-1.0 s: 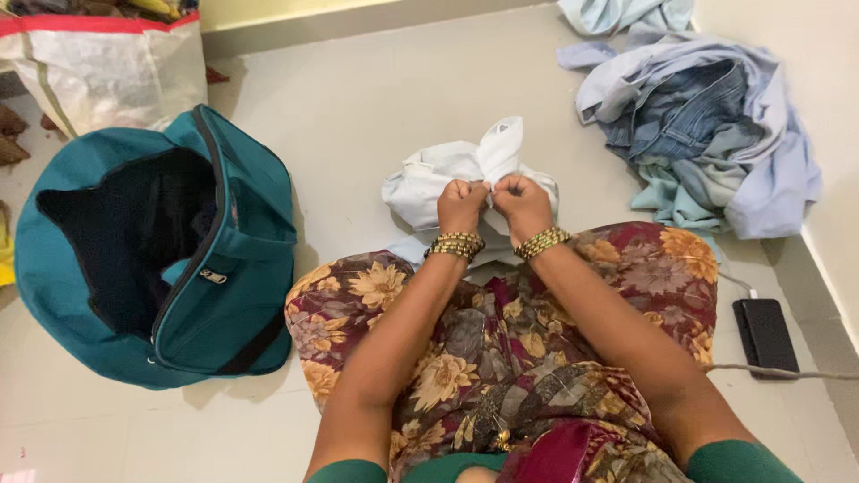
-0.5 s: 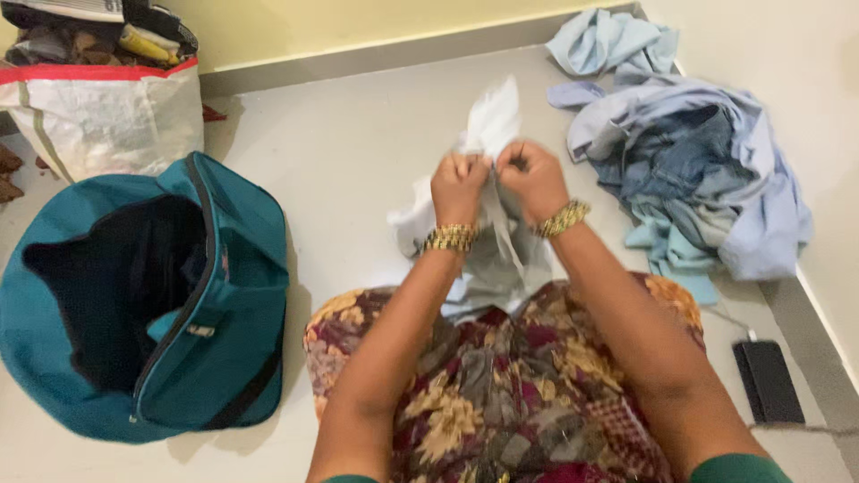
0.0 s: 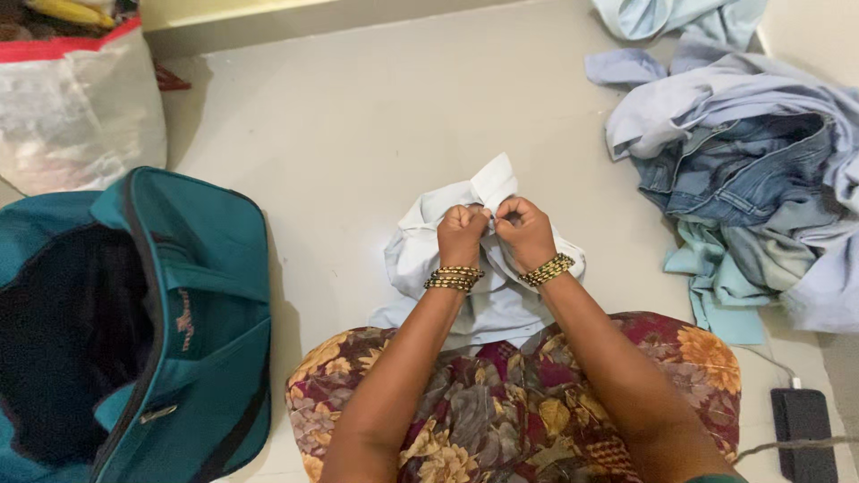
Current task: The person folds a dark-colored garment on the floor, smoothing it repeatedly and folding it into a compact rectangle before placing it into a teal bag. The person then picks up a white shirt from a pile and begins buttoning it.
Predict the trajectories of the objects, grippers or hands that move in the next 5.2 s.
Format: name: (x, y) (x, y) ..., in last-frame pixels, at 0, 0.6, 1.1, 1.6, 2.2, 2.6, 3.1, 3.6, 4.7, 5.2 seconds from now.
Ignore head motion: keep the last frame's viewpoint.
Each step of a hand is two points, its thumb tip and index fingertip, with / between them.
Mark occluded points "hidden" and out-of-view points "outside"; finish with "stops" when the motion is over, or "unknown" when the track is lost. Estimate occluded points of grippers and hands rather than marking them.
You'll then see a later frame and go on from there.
white shirt with dark buttons: (481, 258) (480, 242) (481, 239) (482, 241) (483, 241) (483, 242) (484, 241) (483, 242) (473, 239) (481, 235)
left hand: (487, 212)/(467, 226) (484, 207)/(465, 220) (488, 206)/(471, 218) (483, 208)/(465, 215) (482, 205)/(467, 216) (484, 208)/(470, 217) (484, 205)/(471, 215) (484, 209)/(467, 219) (460, 182)/(444, 192) (477, 209)/(482, 202)
right hand: (495, 222)/(499, 216) (492, 216)/(500, 207) (495, 213)/(498, 215) (492, 218)/(496, 218) (495, 213)/(495, 213) (496, 216)/(497, 213) (493, 216)/(496, 216) (494, 217)/(497, 213) (475, 235)/(492, 220) (501, 219)/(496, 210)

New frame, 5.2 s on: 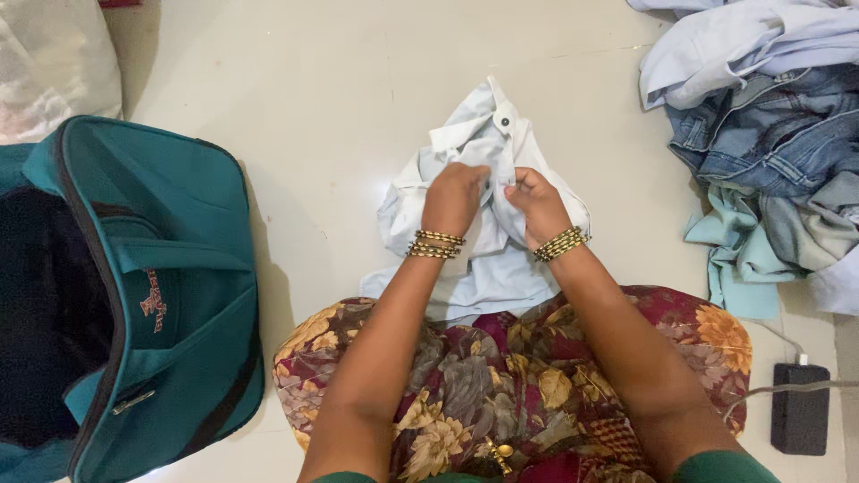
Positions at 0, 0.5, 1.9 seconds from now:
left hand: (480, 180)/(486, 172) (479, 201)/(478, 198) (500, 194)/(498, 187)
right hand: (506, 190)/(501, 179) (516, 184)/(514, 182) (514, 190)/(522, 190)

